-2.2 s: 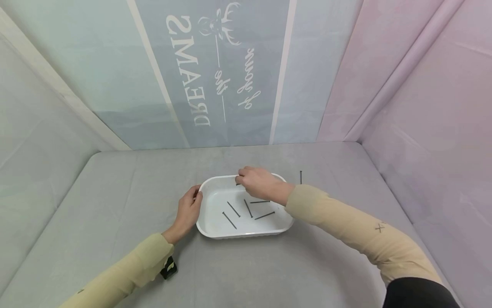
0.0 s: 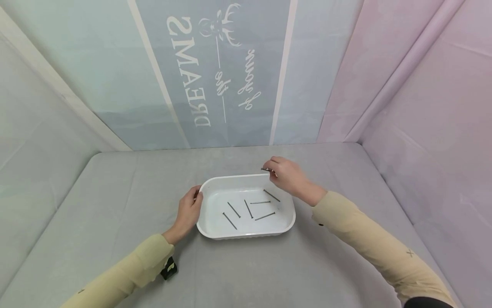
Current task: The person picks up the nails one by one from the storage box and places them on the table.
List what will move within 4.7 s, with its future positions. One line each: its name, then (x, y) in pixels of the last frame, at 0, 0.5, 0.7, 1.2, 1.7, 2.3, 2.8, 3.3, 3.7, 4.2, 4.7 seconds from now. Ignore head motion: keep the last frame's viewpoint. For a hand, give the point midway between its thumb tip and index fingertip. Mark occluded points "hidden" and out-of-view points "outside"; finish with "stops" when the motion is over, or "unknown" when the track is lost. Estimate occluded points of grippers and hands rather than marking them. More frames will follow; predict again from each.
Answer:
dark metal nail: (267, 170) (275, 168) (279, 167) (290, 165) (298, 164) (308, 165) (313, 168) (315, 171) (315, 174) (316, 179) (316, 183)
right hand: (272, 171) (280, 169) (284, 168) (294, 166) (304, 165) (314, 165) (320, 168) (321, 172) (322, 176) (322, 180) (323, 183)

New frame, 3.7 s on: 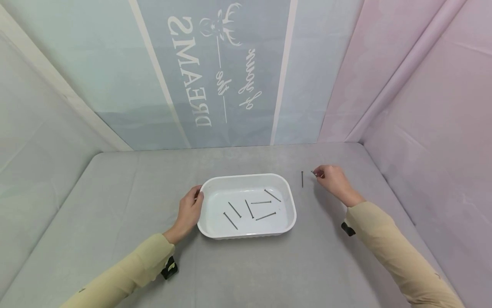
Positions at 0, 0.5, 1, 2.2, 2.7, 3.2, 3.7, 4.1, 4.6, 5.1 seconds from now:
right hand: (323, 176) (323, 180) (323, 183) (319, 179) (313, 179) (305, 181) (300, 181) (295, 179) (287, 177) (279, 179)

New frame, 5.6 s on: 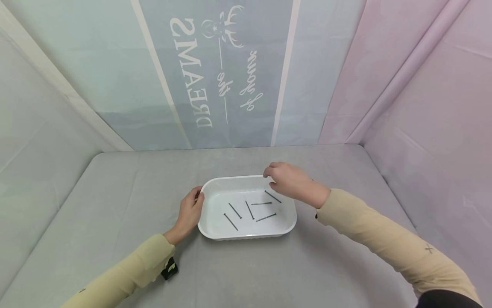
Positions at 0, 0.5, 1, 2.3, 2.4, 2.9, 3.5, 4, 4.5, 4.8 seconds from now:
right hand: (273, 181) (262, 183) (250, 185) (236, 198) (236, 199) (236, 204) (238, 208) stops

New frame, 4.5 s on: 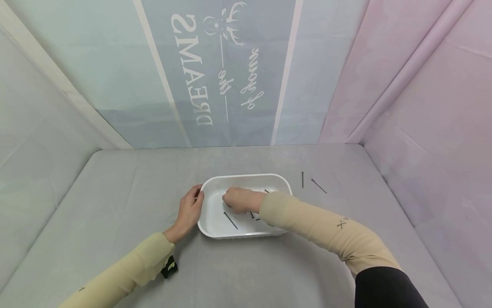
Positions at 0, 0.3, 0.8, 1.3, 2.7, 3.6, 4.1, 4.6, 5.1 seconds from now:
dark metal nail: hidden hidden hidden hidden hidden (244, 189) (253, 184) (262, 179) (270, 173)
right hand: (237, 209) (237, 209) (237, 208) (237, 207) (240, 194) (249, 189) (257, 185) (267, 181) (276, 175)

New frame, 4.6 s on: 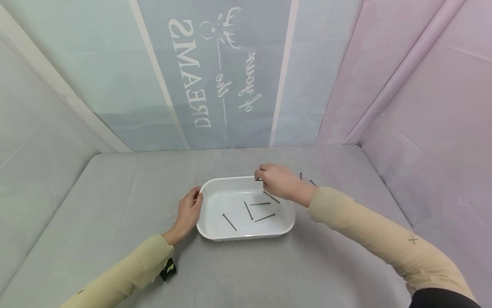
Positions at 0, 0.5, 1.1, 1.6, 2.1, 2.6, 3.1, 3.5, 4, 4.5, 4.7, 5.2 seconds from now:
dark metal nail: (260, 181) (267, 175) (279, 171) (289, 169) (296, 173) (302, 177) (305, 187) (306, 191) (307, 196) (307, 199) (310, 202) (310, 202)
right hand: (265, 182) (273, 176) (285, 173) (295, 173) (301, 175) (306, 179) (309, 187) (311, 192) (312, 198) (311, 201) (310, 199) (306, 190)

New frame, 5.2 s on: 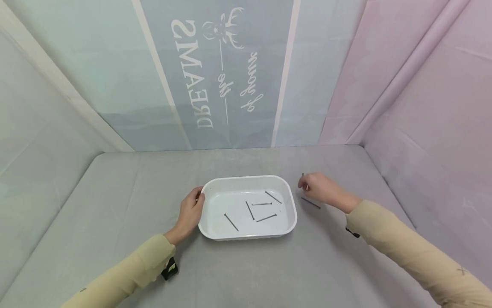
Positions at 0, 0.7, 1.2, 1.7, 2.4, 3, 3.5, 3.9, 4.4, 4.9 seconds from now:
right hand: (308, 190) (294, 186) (285, 189) (273, 192) (259, 198) (251, 204) (243, 212) (240, 217) (235, 223) (236, 226)

